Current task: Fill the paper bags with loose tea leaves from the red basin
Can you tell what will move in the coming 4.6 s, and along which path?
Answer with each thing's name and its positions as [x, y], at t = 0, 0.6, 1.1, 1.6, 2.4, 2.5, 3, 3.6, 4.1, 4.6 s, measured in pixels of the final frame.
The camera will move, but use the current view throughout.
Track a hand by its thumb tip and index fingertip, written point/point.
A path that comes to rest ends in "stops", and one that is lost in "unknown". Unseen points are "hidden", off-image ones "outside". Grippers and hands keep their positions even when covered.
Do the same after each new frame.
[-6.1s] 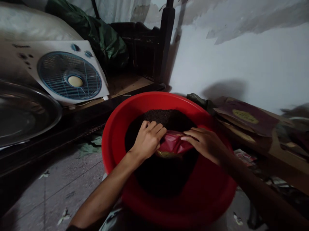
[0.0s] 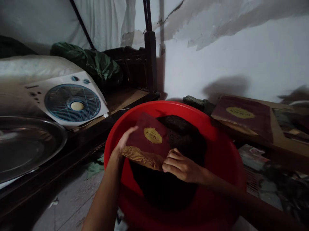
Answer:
maroon paper tea bag with gold label: [148, 142] [164, 124] [161, 125] [159, 126] [172, 134] [168, 134] [168, 115] [166, 123] [170, 134] [163, 133]
left hand: [141, 129]/[142, 130] [141, 125]/[141, 128] [131, 126]/[133, 134] [131, 128]/[134, 134] [140, 139]/[148, 134] [138, 136]/[145, 132] [142, 128]/[146, 130] [138, 127]/[137, 124] [142, 136]/[149, 134] [153, 137]/[154, 131]
right hand: [165, 170]/[163, 173] [186, 127]/[188, 133] [179, 135]/[181, 142] [174, 141]/[179, 146] [181, 137]/[180, 135] [182, 134]/[183, 133] [186, 121]/[188, 123] [186, 122]/[187, 127] [182, 132]/[181, 128] [175, 133]/[176, 119]

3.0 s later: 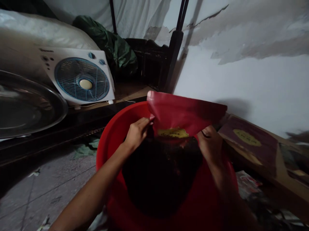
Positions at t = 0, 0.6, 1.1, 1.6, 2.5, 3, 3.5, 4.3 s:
maroon paper tea bag with gold label: [179, 118] [175, 126] [175, 138] [168, 135] [156, 140] [163, 139] [162, 136] [161, 129]
left hand: [148, 125]/[152, 127] [145, 122]/[144, 119] [146, 132]/[153, 132] [157, 137]/[158, 131] [139, 129]/[141, 128] [149, 136]/[159, 133] [150, 134]/[158, 131] [163, 130]/[163, 122]
right hand: [195, 129]/[196, 132] [195, 131]/[194, 136] [187, 139]/[186, 135] [181, 139]/[186, 125] [167, 152]/[163, 149] [184, 137]/[175, 134] [144, 197]/[151, 171] [189, 111]/[189, 113]

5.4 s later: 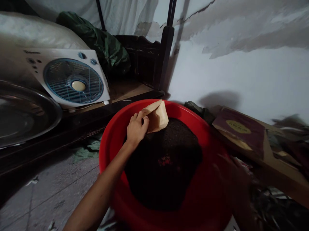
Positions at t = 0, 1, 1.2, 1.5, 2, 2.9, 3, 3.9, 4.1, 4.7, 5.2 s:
maroon paper tea bag with gold label: [154, 118] [153, 123] [152, 125] [152, 123] [153, 123] [152, 124] [152, 119] [156, 121] [154, 115] [157, 117] [159, 117]
red plastic basin of tea leaves: [166, 167] [159, 152] [160, 148] [161, 147] [161, 143] stops
left hand: [147, 117]/[146, 114] [143, 122]/[153, 120] [141, 123]/[151, 120] [139, 123]/[150, 119] [142, 122]/[151, 118] [142, 122]/[149, 118] [142, 121]/[150, 116] [146, 118]/[145, 119] [144, 116]/[143, 117] [146, 117]/[147, 118] [145, 115]/[148, 117]
right hand: [206, 155]/[206, 149] [182, 198]/[179, 183] [189, 187]/[186, 178] [193, 179]/[186, 181] [180, 196]/[172, 199] unknown

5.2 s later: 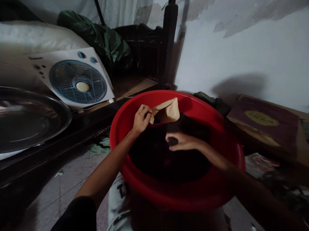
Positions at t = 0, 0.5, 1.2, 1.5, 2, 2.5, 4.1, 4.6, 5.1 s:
maroon paper tea bag with gold label: [163, 114] [160, 114] [149, 105] [141, 98] [145, 99] [142, 103] [134, 108] [138, 109] [143, 111]
red plastic basin of tea leaves: [175, 150] [175, 150] [174, 152] [167, 148] [160, 143] [160, 153] [159, 157] [153, 155] [159, 156]
left hand: [149, 113]/[151, 114] [149, 113]/[151, 113] [138, 108]/[142, 110] [133, 102]/[136, 102] [138, 100]/[140, 100] [135, 100]/[138, 99] [129, 107]/[130, 105] [133, 107]/[135, 107] [140, 108]/[142, 107]
right hand: [171, 149]/[167, 145] [164, 97]/[165, 96] [227, 155]/[233, 150] [219, 155]/[221, 150] [216, 151]/[217, 145] [217, 143]/[215, 136] [216, 142]/[226, 142] [215, 131]/[222, 137] unknown

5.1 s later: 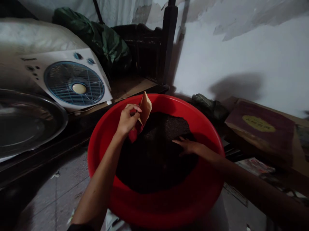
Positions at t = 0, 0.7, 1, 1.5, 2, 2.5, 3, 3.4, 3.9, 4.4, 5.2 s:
maroon paper tea bag with gold label: [142, 116] [142, 115] [141, 115] [140, 115] [138, 115] [138, 114] [137, 115] [138, 115] [138, 117] [140, 118] [149, 119]
left hand: [139, 113]/[141, 112] [137, 112]/[138, 111] [136, 112]/[137, 111] [133, 113]/[136, 113] [132, 112]/[135, 112] [129, 113]/[132, 112] [128, 114]/[132, 112] [128, 115]/[132, 112] [129, 115]/[132, 114] [133, 113]/[136, 113] [142, 125]/[144, 124]

